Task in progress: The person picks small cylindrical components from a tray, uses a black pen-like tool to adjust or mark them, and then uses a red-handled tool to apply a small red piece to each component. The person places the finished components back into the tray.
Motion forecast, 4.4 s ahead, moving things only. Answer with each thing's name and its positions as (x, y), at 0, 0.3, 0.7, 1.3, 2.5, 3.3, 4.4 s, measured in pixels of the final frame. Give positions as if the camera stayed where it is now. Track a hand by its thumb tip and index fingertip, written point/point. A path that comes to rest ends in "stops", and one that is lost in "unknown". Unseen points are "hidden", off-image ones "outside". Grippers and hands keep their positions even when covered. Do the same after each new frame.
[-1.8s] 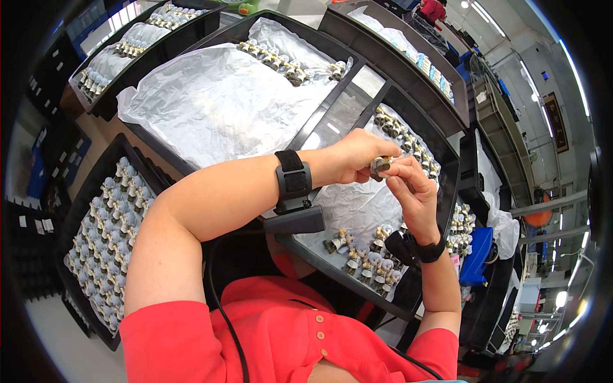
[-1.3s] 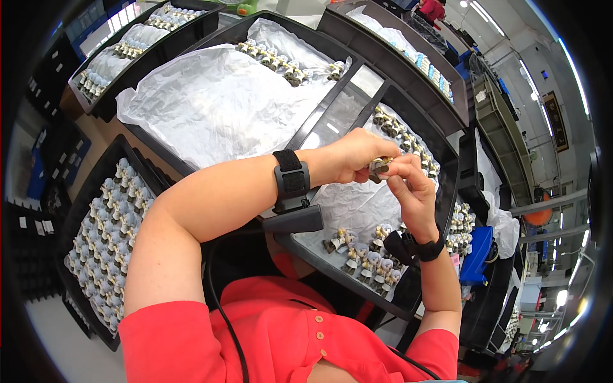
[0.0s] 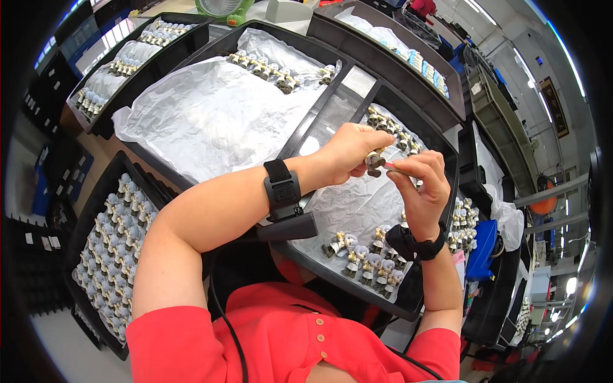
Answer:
small figurine with pale blue hair: (374, 162) (372, 164) (376, 169) (370, 143) (387, 141) (389, 151) (396, 160)
flat red sanding stick: (392, 167) (387, 167) (395, 164) (407, 159) (412, 157) (419, 164) (425, 172)
left hand: (392, 136)/(383, 147) (392, 140)/(382, 149) (403, 143)/(393, 155) (379, 110)/(373, 132) (392, 144)/(392, 133) (393, 163)/(398, 143) (388, 167)/(401, 154)
right hand: (389, 174)/(397, 165) (377, 183)/(382, 170) (389, 182)/(389, 172) (401, 161)/(401, 150) (404, 155)/(406, 147) (410, 160)/(409, 146) (410, 164)/(415, 159)

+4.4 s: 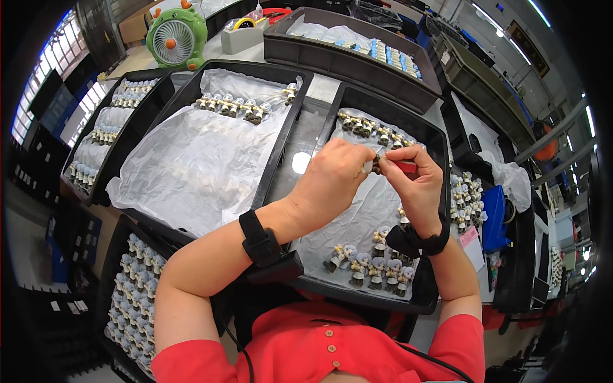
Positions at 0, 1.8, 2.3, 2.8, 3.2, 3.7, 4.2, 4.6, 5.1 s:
small figurine with pale blue hair: (369, 164) (359, 162) (359, 156) (361, 161) (365, 166) (356, 178) (356, 186) (351, 196) (353, 164)
flat red sanding stick: (402, 167) (401, 166) (402, 162) (401, 163) (402, 167) (378, 181) (384, 181) (370, 190) (408, 144)
left hand: (363, 173)/(372, 156) (368, 174)/(362, 157) (371, 167)/(361, 150) (370, 169)/(363, 153) (365, 173)/(362, 160) (358, 183)/(358, 170) (355, 190)/(357, 177) (351, 200)/(354, 186) (355, 174)/(352, 158)
right hand: (385, 162)/(388, 156) (399, 168)/(406, 157) (393, 162)/(402, 156) (389, 162)/(401, 160) (387, 164)/(394, 157) (374, 184)/(369, 172) (369, 188)/(365, 181) (363, 200)/(361, 194) (409, 141)/(406, 137)

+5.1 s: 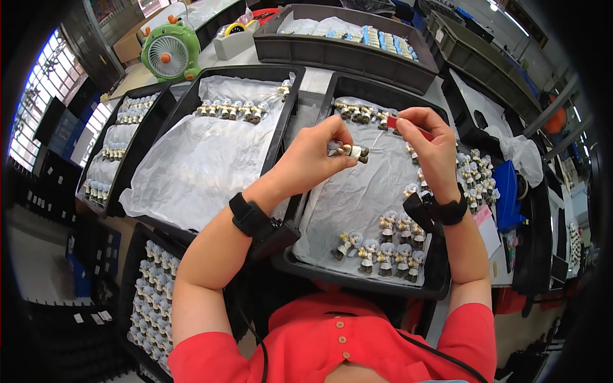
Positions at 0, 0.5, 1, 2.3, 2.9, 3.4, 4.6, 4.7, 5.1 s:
small figurine with pale blue hair: (348, 151) (337, 133) (346, 141) (347, 152) (349, 162) (350, 158) (352, 152) stops
flat red sanding stick: (400, 124) (377, 141) (376, 140) hidden (472, 280) stops
black pen-like craft knife: hidden hidden hidden (459, 224) (502, 176) (419, 123) (412, 174) (412, 179) (410, 183)
left hand: (351, 161)/(346, 145) (346, 133)/(350, 126) (353, 139)/(357, 133) (358, 155)/(357, 148) (348, 140)/(355, 155) (350, 136)/(356, 152) (359, 148)/(354, 147) (359, 152)/(354, 150) (358, 145)/(352, 148)
right hand: (401, 122)/(399, 118) (377, 145)/(377, 141) (375, 144)/(381, 141) (486, 187)/(490, 186) (500, 168)/(493, 172) (407, 122)/(404, 115) (384, 168)/(390, 153) (382, 173)/(387, 159) (383, 175)/(388, 162)

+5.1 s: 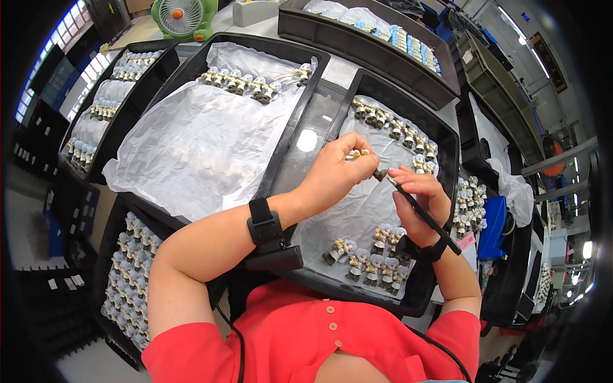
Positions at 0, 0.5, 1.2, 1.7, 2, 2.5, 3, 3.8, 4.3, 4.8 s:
small figurine with pale blue hair: (367, 163) (366, 163) (369, 165) (294, 270) (288, 325) (290, 335) (297, 326) (295, 332) (334, 333) (323, 329)
black pen-like craft knife: (423, 214) (424, 196) (428, 200) (443, 303) (358, 334) (340, 336) (348, 323) (349, 324) (391, 334) (376, 350)
left hand: (377, 158)/(369, 159) (371, 147)/(362, 161) (371, 146)/(375, 152) (292, 272)/(297, 236) (291, 324)/(299, 299) (291, 333)/(300, 312) (298, 321)/(307, 306) (296, 328)/(302, 310) (349, 354)/(364, 320) (337, 351)/(342, 319)
right hand: (394, 194)/(405, 185) (395, 185)/(404, 176) (393, 186)/(404, 175) (403, 297)/(412, 286) (325, 323)/(328, 320) (309, 329)/(312, 326) (320, 317)/(320, 315) (324, 318)/(326, 312) (374, 307)/(379, 292) (348, 322)/(363, 324)

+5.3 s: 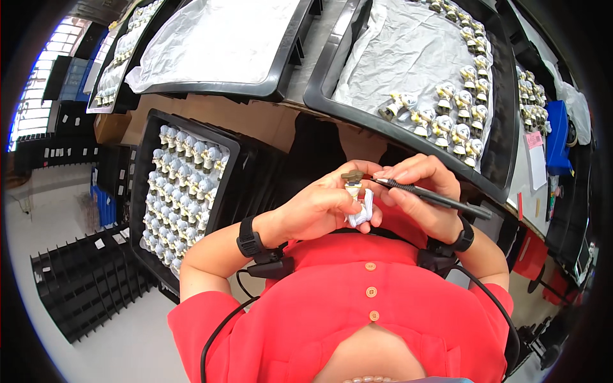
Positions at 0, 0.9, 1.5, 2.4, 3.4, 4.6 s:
black pen-like craft knife: (431, 196) (423, 208) (426, 199) (425, 192) stops
right hand: (394, 193)/(400, 181) (378, 198)/(387, 188) (382, 197)/(388, 184) (385, 186)/(387, 178) stops

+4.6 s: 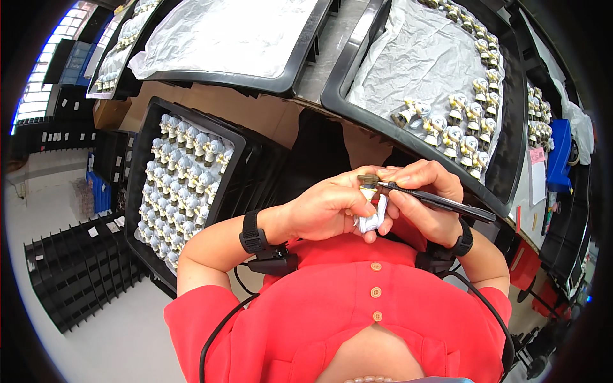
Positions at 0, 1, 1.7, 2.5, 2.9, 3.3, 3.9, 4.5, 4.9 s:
small figurine with pale blue hair: (370, 204) (380, 199) (380, 193) (376, 197) (456, 164) (459, 3) (409, 9) (407, 16) (407, 17)
black pen-like craft knife: (437, 200) (442, 197) (441, 192) (444, 202) (559, 187) hidden outside (474, 18) (471, 17)
left hand: (368, 208)/(397, 176) (378, 204)/(403, 185) (378, 198)/(402, 183) (372, 203)/(409, 171) (453, 170)/(491, 137) outside/(495, 4) (405, 6)/outside (406, 15)/(429, 5) (404, 16)/(429, 5)
right hand: (394, 191)/(403, 185) (408, 190)/(415, 179) (408, 186)/(415, 175) (403, 188)/(411, 179) (507, 150)/(521, 137) unknown

